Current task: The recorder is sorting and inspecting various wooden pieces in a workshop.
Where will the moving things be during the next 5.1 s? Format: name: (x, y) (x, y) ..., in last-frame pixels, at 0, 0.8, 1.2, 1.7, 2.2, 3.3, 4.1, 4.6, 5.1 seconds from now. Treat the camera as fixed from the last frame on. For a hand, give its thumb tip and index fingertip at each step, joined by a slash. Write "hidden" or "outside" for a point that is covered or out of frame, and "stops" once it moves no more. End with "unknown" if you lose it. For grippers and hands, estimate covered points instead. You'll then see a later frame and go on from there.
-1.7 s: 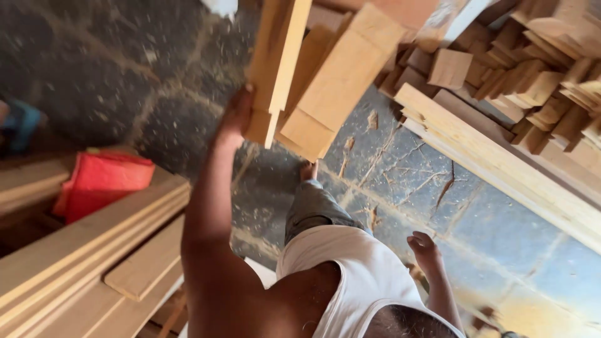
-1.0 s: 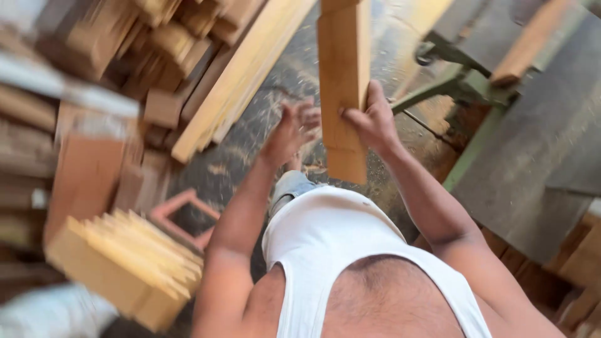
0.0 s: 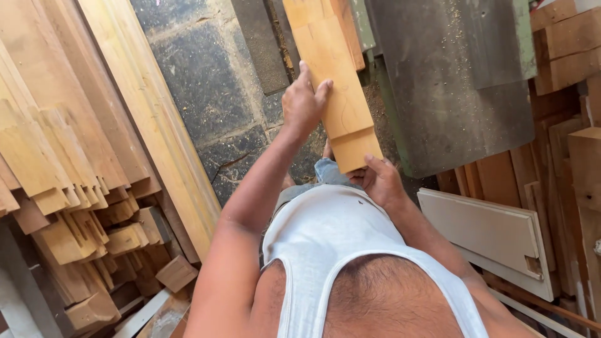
narrow wooden plank with tenon ends: (331, 75) (335, 33) (342, 67) (402, 67) (334, 51) (343, 44) (252, 92) (100, 75) (41, 120)
left hand: (329, 84)/(300, 63) (327, 34)/(301, 17) (336, 65)/(312, 50) (338, 80)/(331, 58) (326, 55)/(299, 38) (336, 43)/(310, 27) (220, 84)/(241, 79) (160, 230)/(164, 232) (270, 269)/(284, 266)
right hand: (370, 154)/(357, 151) (365, 106)/(351, 110) (372, 137)/(360, 138) (416, 157)/(384, 146) (382, 127)/(375, 121) (371, 117)/(363, 121) (263, 119)/(263, 100) (104, 91)/(113, 86) (155, 166)/(158, 168)

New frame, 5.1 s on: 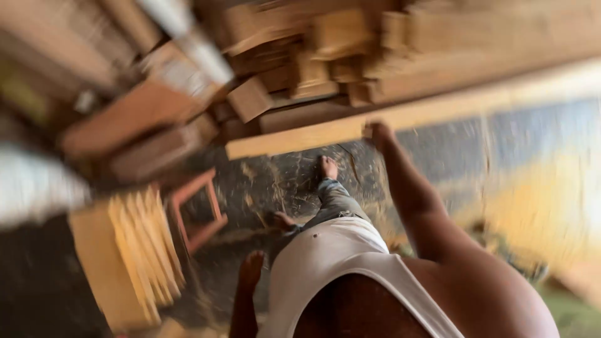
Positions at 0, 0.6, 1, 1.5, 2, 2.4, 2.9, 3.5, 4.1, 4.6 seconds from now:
narrow wooden plank with tenon ends: hidden (98, 285) (93, 272) outside outside outside outside outside outside outside
left hand: (264, 254)/(264, 262) (195, 286)/(197, 287) (196, 220)/(184, 223) (128, 276)/(128, 269) (272, 298)/(287, 281) outside outside outside outside outside
right hand: (376, 124)/(373, 127) outside outside outside outside/(325, 293) outside outside outside outside outside

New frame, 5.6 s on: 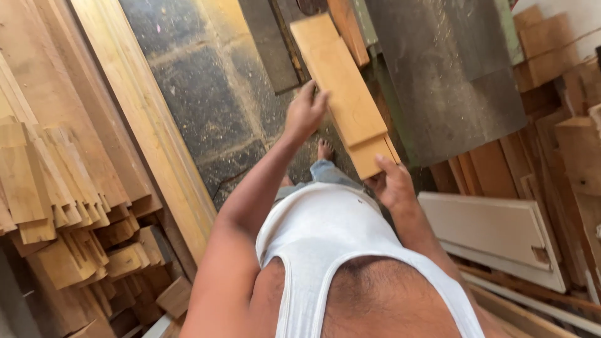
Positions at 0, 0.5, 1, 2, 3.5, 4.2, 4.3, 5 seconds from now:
narrow wooden plank with tenon ends: (345, 94) (335, 73) (331, 64) (301, 126) hidden hidden hidden hidden
left hand: (325, 90)/(313, 76) (331, 73)/(314, 67) (326, 62)/(307, 57) (287, 123)/(312, 113) (229, 322)/(223, 319) outside outside (78, 304)/(84, 279)
right hand: (379, 154)/(373, 149) (367, 142)/(355, 146) (361, 132)/(349, 137) (340, 224)/(347, 187) (8, 118)/(44, 119) (188, 229)/(191, 224) (191, 234)/(191, 227) outside/(108, 309)

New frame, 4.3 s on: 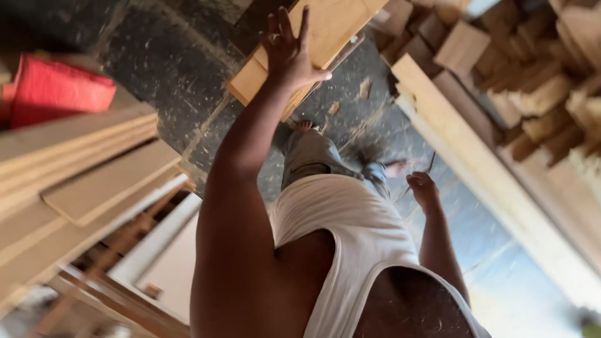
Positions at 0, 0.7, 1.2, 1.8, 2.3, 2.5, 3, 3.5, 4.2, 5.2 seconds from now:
wide wooden plank with tenon ends: (315, 33) (534, 283) outside outside outside outside outside outside outside outside
left hand: (324, 74)/(302, 6) (492, 214)/(501, 217) outside outside outside outside outside outside outside outside
right hand: (412, 176)/(415, 173) (418, 290)/(459, 278) outside outside outside outside outside outside outside outside

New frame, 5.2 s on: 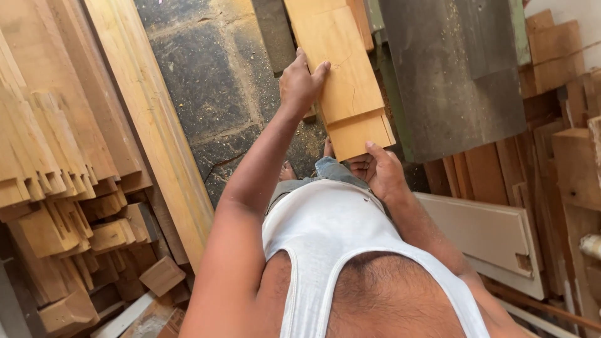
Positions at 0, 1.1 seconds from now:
wide wooden plank with tenon ends: (339, 68) (330, 40)
left hand: (328, 64)/(302, 50) (317, 34)/(296, 28)
right hand: (372, 143)/(356, 151) (358, 111)/(345, 119)

